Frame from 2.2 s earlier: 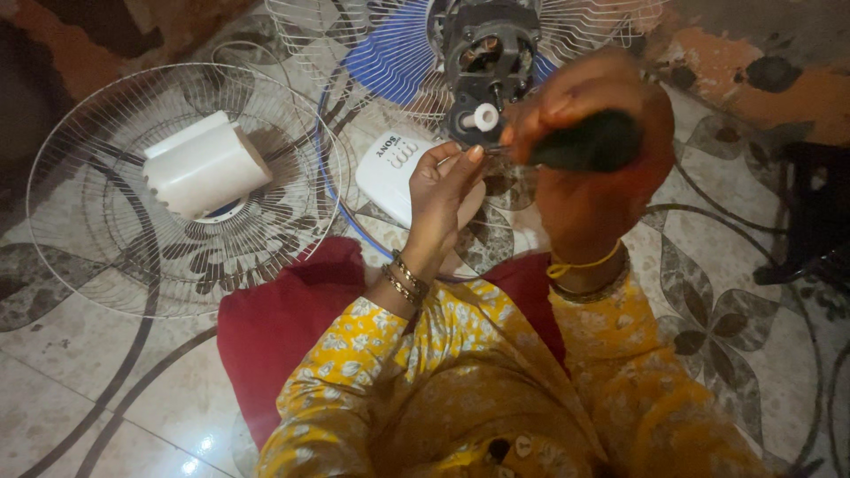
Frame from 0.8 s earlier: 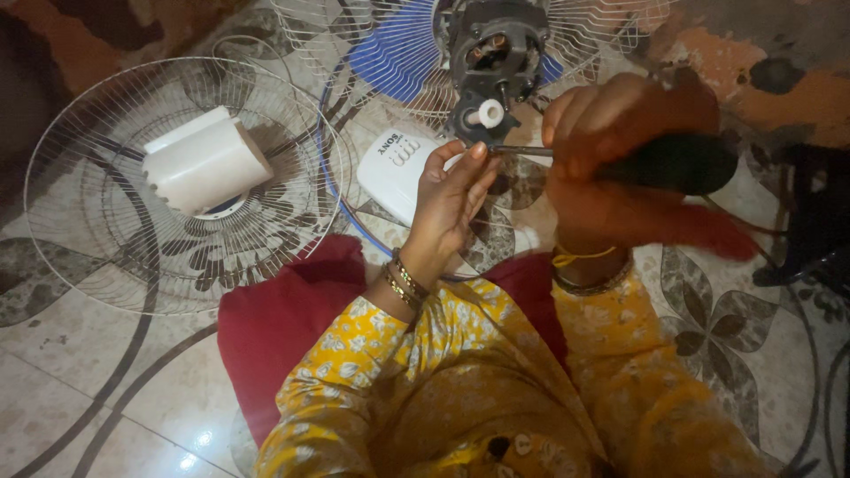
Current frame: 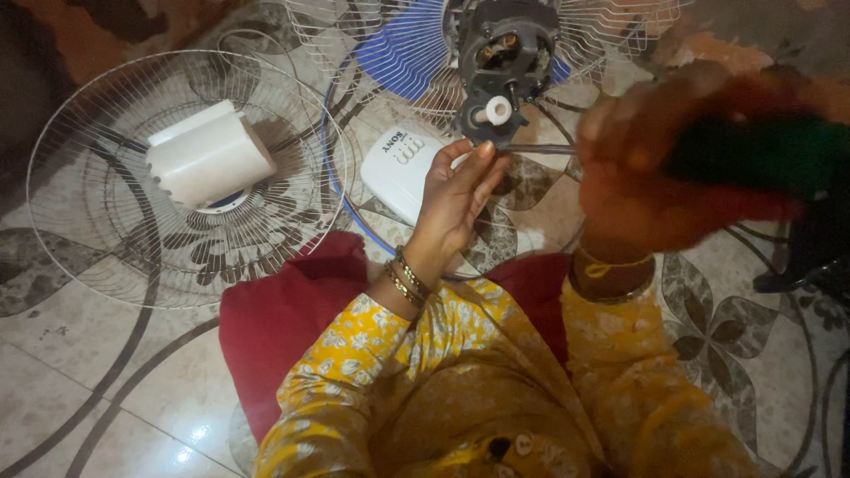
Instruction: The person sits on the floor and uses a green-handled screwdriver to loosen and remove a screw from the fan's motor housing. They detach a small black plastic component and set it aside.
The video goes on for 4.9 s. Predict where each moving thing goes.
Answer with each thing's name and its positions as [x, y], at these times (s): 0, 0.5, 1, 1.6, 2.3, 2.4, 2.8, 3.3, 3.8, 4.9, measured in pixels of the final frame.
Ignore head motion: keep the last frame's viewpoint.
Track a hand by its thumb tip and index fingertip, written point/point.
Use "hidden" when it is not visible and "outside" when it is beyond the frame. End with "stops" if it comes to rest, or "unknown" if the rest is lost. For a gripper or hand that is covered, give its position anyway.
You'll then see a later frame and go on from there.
green-handled screwdriver: [704, 154] [529, 149] [546, 160] [534, 168] [534, 168] [535, 169] [540, 164] [535, 164] [538, 165] [545, 164]
small metal screw: hidden hidden [489, 151] [500, 144] [504, 143] [506, 141] [508, 140] [505, 137] [506, 138] [513, 137]
left hand: [484, 149]/[476, 143] [479, 144]/[476, 141] [488, 159]/[478, 146] [493, 155]/[496, 134] [491, 159]/[494, 138] [492, 160]/[496, 136] [494, 164]/[499, 134] [491, 165]/[498, 131] [490, 169]/[496, 126] [493, 172]/[502, 129]
right hand: [775, 211]/[714, 107] [495, 150]/[513, 133] [526, 161]/[538, 147] [501, 152]/[511, 140] [504, 153]/[514, 142] [505, 154]/[514, 137] [504, 147]/[519, 143] [500, 150]/[514, 139] [505, 149]/[513, 134] [510, 150]/[526, 136]

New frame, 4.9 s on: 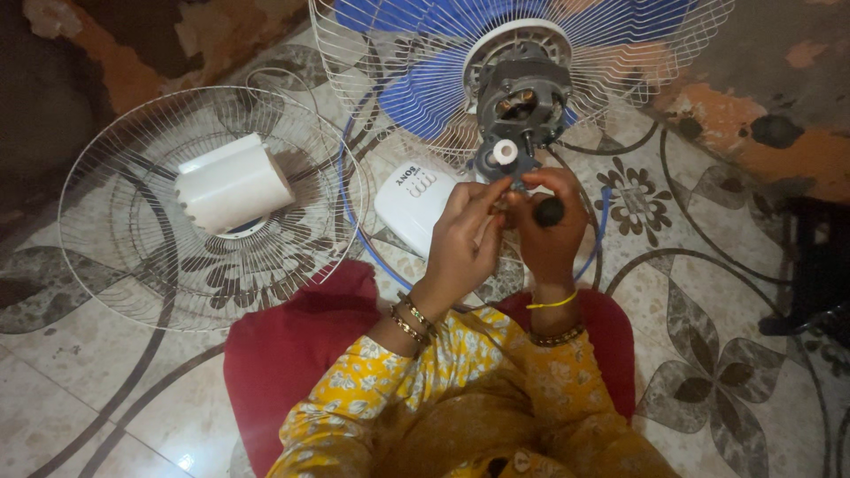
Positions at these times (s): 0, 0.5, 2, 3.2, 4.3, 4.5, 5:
green-handled screwdriver: [546, 210] [546, 212] [563, 227] [557, 224] [547, 224] [541, 225] [535, 229]
black plastic gear cover with white knob shaft: [503, 158] [503, 158] [499, 144] [489, 151] [457, 132] [442, 131] [379, 155]
left hand: [496, 216]/[505, 178] [497, 216]/[504, 175] [483, 144]/[477, 128] [468, 179]/[476, 126] [453, 159]/[430, 125] [433, 156]/[417, 124] [360, 173]/[371, 159]
right hand: [513, 195]/[528, 183] [513, 196]/[519, 184] [526, 204]/[529, 199] [523, 207]/[524, 202] [515, 207]/[516, 203] [510, 208]/[512, 203] [501, 213]/[504, 206]

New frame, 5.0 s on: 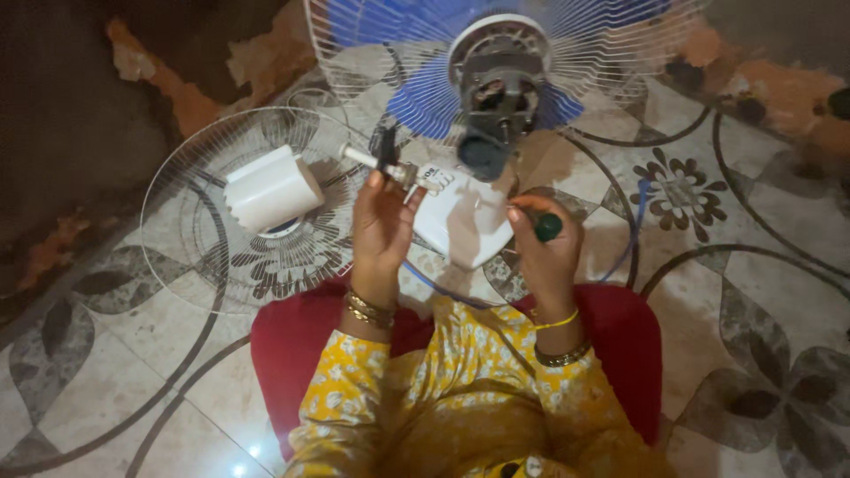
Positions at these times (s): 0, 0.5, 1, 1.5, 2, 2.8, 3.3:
green-handled screwdriver: [546, 227] [516, 232] [435, 240] hidden hidden [424, 279] hidden
black plastic gear cover with white knob shaft: [385, 158] [400, 177] [270, 164] [362, 214] [378, 230] [443, 194] [487, 208]
left hand: [373, 176]/[386, 162] [387, 201]/[406, 173] [271, 197]/[284, 162] [338, 228]/[382, 199] [352, 243]/[398, 218] [438, 221]/[441, 188] [462, 244]/[466, 193]
right hand: [511, 211]/[516, 205] [485, 224]/[486, 212] [424, 240]/[421, 229] [430, 264]/[431, 248] [422, 247]/[429, 227] [516, 223]/[520, 196] [511, 220]/[507, 205]

